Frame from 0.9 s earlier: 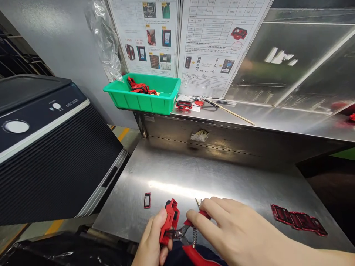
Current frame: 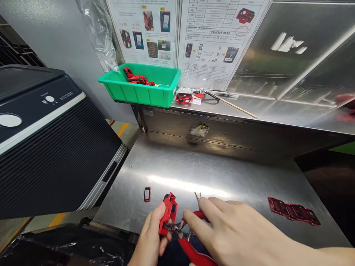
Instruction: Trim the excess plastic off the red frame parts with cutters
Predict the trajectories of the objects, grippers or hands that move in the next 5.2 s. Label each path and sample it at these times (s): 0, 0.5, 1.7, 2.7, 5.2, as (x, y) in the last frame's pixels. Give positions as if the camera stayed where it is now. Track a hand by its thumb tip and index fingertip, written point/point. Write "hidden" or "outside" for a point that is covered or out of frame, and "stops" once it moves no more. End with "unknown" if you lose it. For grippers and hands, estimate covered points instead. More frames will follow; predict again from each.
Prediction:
red-handled cutters: (190, 234) (190, 234) (189, 232) (205, 221) hidden
left hand: (161, 201)/(168, 231) (160, 202)/(168, 230) (159, 201)/(164, 232) (156, 200)/(162, 236) unknown
right hand: (192, 241)/(194, 224) (191, 254)/(189, 219) (195, 247)/(189, 221) (213, 239)/(200, 208) (210, 207)/(200, 193)

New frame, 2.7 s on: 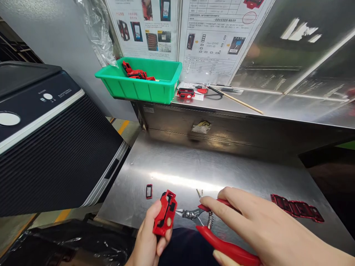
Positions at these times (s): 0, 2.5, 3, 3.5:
red plastic frame part: (165, 214) hidden (195, 222) (195, 224)
right hand: (218, 242)/(204, 210) (214, 207)/(204, 193) (216, 212)/(194, 201) (215, 211)/(195, 202)

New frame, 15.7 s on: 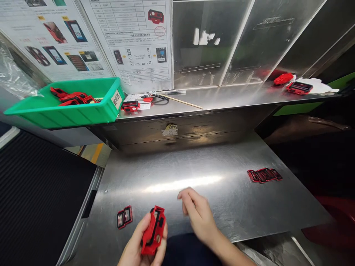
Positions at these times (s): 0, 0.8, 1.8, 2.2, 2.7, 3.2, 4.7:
red plastic frame part: hidden (147, 225) (156, 229) (155, 226) (153, 226) (154, 227) (151, 239)
small yellow-handled nippers: hidden (183, 195) (172, 217) (170, 228) (159, 230) (158, 234) (186, 207)
right hand: (181, 193)/(175, 203) (188, 198)/(184, 196) (174, 222)/(171, 214) (175, 236)/(171, 216) (160, 242)/(155, 226) (158, 244)/(153, 233) (188, 210)/(187, 202)

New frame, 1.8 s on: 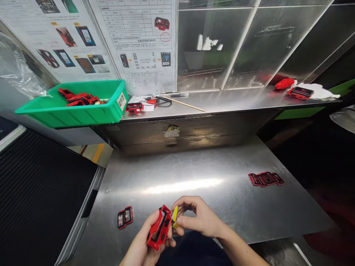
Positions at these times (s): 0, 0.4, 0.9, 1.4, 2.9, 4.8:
red plastic frame part: (159, 228) (158, 226) (156, 225) (157, 227) (155, 237) (157, 209)
small yellow-handled nippers: (175, 217) (173, 227) (162, 229) (161, 232) (188, 207) (190, 207)
left hand: (162, 210)/(172, 228) (156, 209)/(163, 244) (155, 210)/(167, 242) (156, 210)/(168, 241) (150, 220)/(169, 246) (161, 206)/(157, 210)
right hand: (176, 222)/(173, 214) (177, 235)/(174, 216) (163, 241)/(158, 225) (161, 242)/(157, 232) (191, 210)/(190, 203) (189, 208)/(189, 207)

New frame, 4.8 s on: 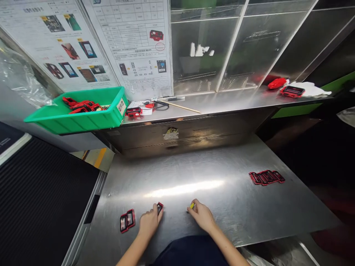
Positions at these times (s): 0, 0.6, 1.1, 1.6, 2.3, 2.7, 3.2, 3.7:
red plastic frame part: (159, 209) (152, 203) (157, 227) (162, 233) (160, 235) (166, 238) (162, 238) (164, 241)
small yellow-handled nippers: (191, 207) (185, 203) stops
left hand: (163, 206)/(159, 211) (150, 191)/(154, 212) (153, 210)/(166, 231) (155, 221)/(160, 225) (154, 218)/(162, 227) unknown
right hand: (190, 208)/(190, 207) (189, 207)/(187, 200) (185, 212)/(184, 212) (165, 252)/(162, 251) (176, 243)/(181, 245) (171, 238)/(182, 243) (182, 250)/(175, 248) (182, 250)/(175, 247)

